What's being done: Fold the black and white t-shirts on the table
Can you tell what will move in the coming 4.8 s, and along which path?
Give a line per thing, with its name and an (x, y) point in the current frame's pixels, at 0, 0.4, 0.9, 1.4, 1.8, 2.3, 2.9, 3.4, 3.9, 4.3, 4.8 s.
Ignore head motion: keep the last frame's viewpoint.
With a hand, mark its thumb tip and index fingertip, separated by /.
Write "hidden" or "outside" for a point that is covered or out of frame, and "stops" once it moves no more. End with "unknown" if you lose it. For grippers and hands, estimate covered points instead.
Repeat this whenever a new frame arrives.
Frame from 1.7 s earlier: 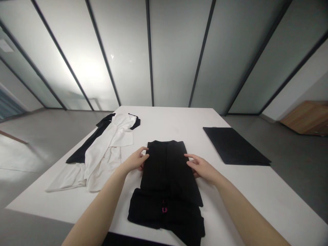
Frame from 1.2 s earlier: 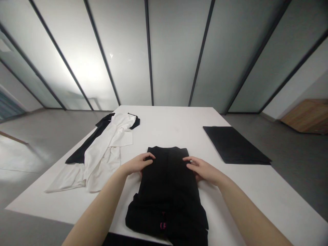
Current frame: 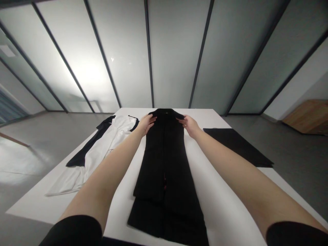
black t-shirt: (166, 174) (167, 170) (167, 174) (165, 164) (165, 145) (165, 148) stops
left hand: (152, 113)/(153, 116) (149, 132)/(147, 136) (149, 163)/(147, 162) (153, 152)/(149, 147) (154, 139)/(152, 134) (150, 153)/(147, 146) (147, 158)/(148, 156) (147, 158)/(149, 153) (144, 155)/(146, 152) (142, 158)/(147, 156) (153, 158)/(156, 150)
right hand: (183, 119)/(179, 118) (182, 133)/(184, 132) (182, 161)/(179, 162) unknown

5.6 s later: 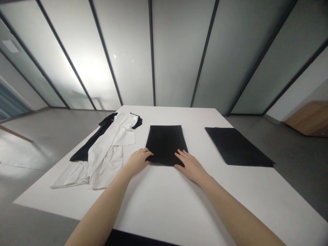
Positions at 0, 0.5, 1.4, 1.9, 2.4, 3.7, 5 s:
black t-shirt: (167, 145) (166, 143) (169, 167) (169, 167) (169, 167) (170, 187) (167, 164)
left hand: (147, 161)/(154, 156) (147, 156)/(153, 153) (157, 157)/(154, 148) (150, 151)/(146, 146) (153, 154)/(152, 143) (150, 153)/(145, 150) (163, 169)/(162, 158)
right hand: (175, 165)/(174, 153) (184, 161)/(175, 155) (179, 158)/(180, 149) (184, 154)/(187, 145) (184, 155)/(182, 147) (183, 154)/(187, 149) (174, 166)/(172, 155)

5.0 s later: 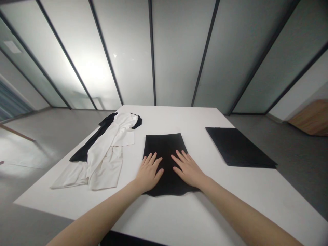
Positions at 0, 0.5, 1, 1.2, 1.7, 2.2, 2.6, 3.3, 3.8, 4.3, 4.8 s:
black t-shirt: (167, 165) (167, 164) (167, 165) (167, 165) (166, 156) (167, 156) (167, 156) (168, 159) (167, 160) (150, 170) (145, 166)
left hand: (162, 170)/(162, 159) (148, 140)/(145, 144) (144, 136)/(149, 140) (146, 136)/(149, 139) (146, 136)/(148, 135) (149, 137)/(150, 138) (153, 137)/(151, 137) (150, 139)/(152, 136) (152, 138)/(153, 136) (148, 137)/(151, 133) (148, 141)/(150, 135)
right hand: (174, 167)/(172, 156) (178, 143)/(179, 142) unknown

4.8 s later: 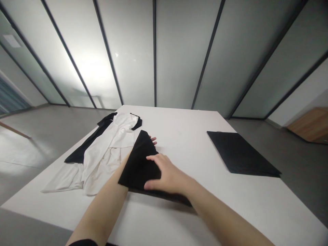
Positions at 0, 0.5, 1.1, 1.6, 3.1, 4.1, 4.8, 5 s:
black t-shirt: (145, 171) (169, 157) (171, 160) (171, 160) (174, 182) (167, 169) (163, 161) (162, 161)
right hand: (148, 185)/(147, 159) (175, 145)/(172, 144) (185, 146)/(180, 148) (185, 146)/(180, 147) (178, 154)/(176, 147) (193, 147)/(189, 154) (184, 146)/(176, 154) (179, 151)/(174, 155)

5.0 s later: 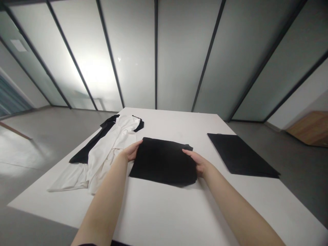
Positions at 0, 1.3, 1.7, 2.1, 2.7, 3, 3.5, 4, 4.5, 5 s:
black t-shirt: (164, 162) hidden (244, 155) stops
white t-shirt: (111, 150) (111, 150) (111, 150) (111, 150) (116, 148) (131, 152) (132, 155) (133, 154) (142, 157) (166, 162)
left hand: (144, 142)/(149, 143) (148, 142)/(150, 143) (148, 142)/(149, 142) (138, 145)/(137, 143) (155, 142)/(154, 146) (188, 165)/(182, 168) (197, 175)/(189, 176) (192, 178)/(192, 178) (185, 163)/(187, 161) (142, 146)/(140, 142)

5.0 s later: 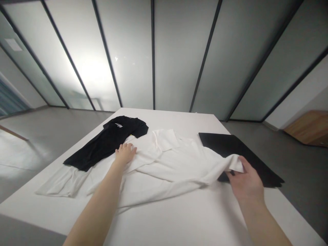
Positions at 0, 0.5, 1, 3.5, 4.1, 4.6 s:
white t-shirt: (156, 165) (156, 165) (157, 165) (155, 182) (155, 150) (153, 142)
left hand: (135, 148)/(133, 144) (133, 139)/(127, 135) (159, 150)/(159, 145) unknown
right hand: (240, 159)/(241, 159) (210, 164)/(207, 160) (196, 172)/(194, 163) (229, 135)/(226, 135) (163, 169)/(160, 159) (187, 152)/(189, 156)

